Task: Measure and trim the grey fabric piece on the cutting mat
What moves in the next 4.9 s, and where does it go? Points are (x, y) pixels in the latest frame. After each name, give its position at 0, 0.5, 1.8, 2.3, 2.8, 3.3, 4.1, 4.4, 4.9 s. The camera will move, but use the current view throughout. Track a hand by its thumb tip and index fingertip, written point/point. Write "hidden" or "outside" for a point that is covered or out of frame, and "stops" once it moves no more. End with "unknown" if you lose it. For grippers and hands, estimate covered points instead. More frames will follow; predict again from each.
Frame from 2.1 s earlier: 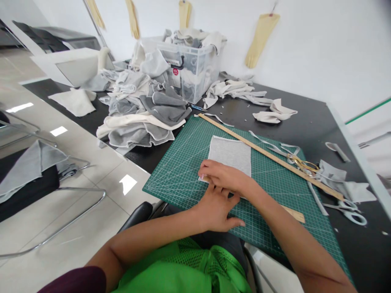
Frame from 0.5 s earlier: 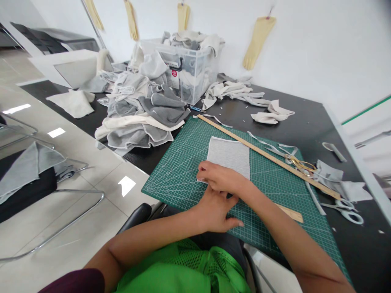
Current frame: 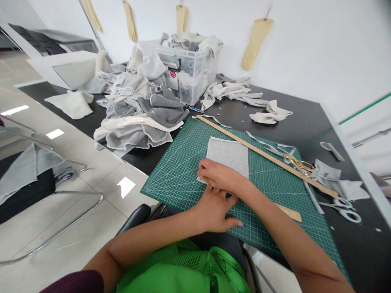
long wooden ruler: (263, 153) (263, 153) (263, 153) (263, 153) (263, 153) (263, 153) (268, 156) (256, 157) (250, 167)
left hand: (243, 227)/(239, 194) (245, 228)/(238, 193) (246, 228)/(242, 193) (248, 228)/(240, 191) (247, 229)/(241, 200) (246, 229)/(240, 203) (250, 225)/(238, 205) (252, 213)/(239, 200) (244, 198)/(243, 195)
right hand: (204, 177)/(203, 181) (211, 162)/(205, 164) (233, 186)/(235, 184) (244, 197)/(243, 188) (246, 198)/(244, 190) (246, 165)/(243, 165) (268, 156)/(266, 157) (257, 157)/(255, 157) (247, 160)/(245, 160)

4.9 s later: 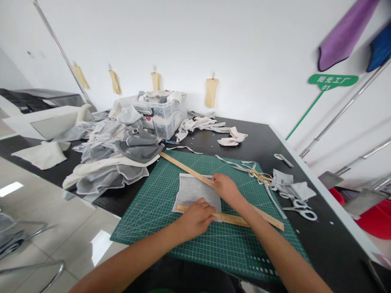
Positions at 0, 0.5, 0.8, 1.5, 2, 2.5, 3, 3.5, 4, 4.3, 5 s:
long wooden ruler: (217, 186) (223, 184) (229, 190) (209, 192) (221, 173) (222, 174) (218, 170) (218, 169) stops
left hand: (215, 218)/(215, 216) (215, 219)/(216, 217) (214, 220)/(215, 217) (216, 219)/(215, 220) (216, 219)/(213, 220) (216, 219)/(212, 221) (215, 218)/(214, 221) (213, 207)/(213, 208) (215, 194)/(217, 177) (210, 183)/(209, 170) (209, 192)/(210, 174)
right hand: (214, 180)/(214, 181) (216, 183)/(218, 185) (230, 194)/(229, 192) (210, 192)/(210, 192) (219, 175)/(217, 176) (232, 176)/(228, 173) (223, 173)/(221, 174) (217, 218)/(217, 207) (220, 216)/(218, 203) (218, 215)/(219, 204) (212, 214)/(214, 207)

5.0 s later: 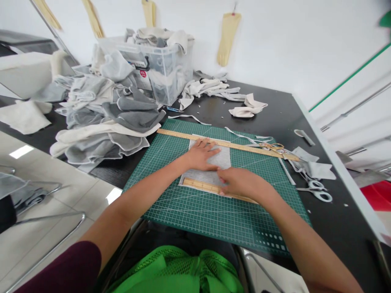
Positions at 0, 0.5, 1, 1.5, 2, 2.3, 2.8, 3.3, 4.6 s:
right hand: (221, 191)/(224, 184) (198, 185)/(201, 185) (196, 183)/(197, 182) (194, 185)/(197, 181) (190, 185)/(189, 184) (190, 184)/(189, 184) (179, 200)/(181, 182) (189, 186)/(192, 184) (217, 208)/(213, 194)

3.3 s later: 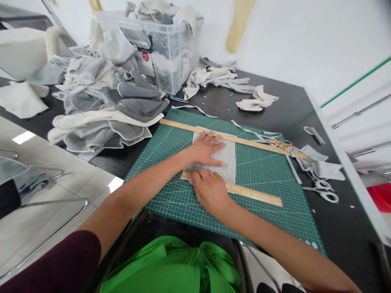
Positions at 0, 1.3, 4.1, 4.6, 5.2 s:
left hand: (224, 166)/(225, 143) (224, 168)/(226, 145) (229, 191)/(243, 198) (242, 194)/(247, 195) (227, 140)/(230, 146)
right hand: (192, 180)/(196, 178) (221, 203)/(217, 189) unknown

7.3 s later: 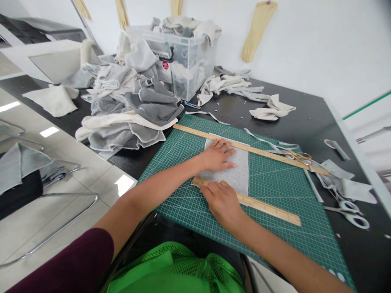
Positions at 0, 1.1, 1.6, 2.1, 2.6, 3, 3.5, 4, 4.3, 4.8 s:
right hand: (206, 190)/(203, 192) (203, 194)/(195, 188) (202, 188)/(201, 191) (206, 189)/(201, 192) (205, 189)/(201, 193) (200, 191)/(200, 193) (206, 184)/(203, 184) (205, 184)/(201, 183) (204, 185)/(201, 184) (204, 186)/(203, 187)

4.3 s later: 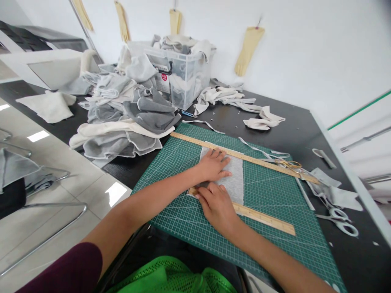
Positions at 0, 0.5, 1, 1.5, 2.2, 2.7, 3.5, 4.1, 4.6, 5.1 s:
left hand: (231, 174)/(230, 158) (233, 176)/(232, 157) (242, 172)/(236, 153) (241, 171)/(234, 154) (241, 172)/(234, 153) (241, 173)/(233, 154) (241, 175)/(233, 154) stops

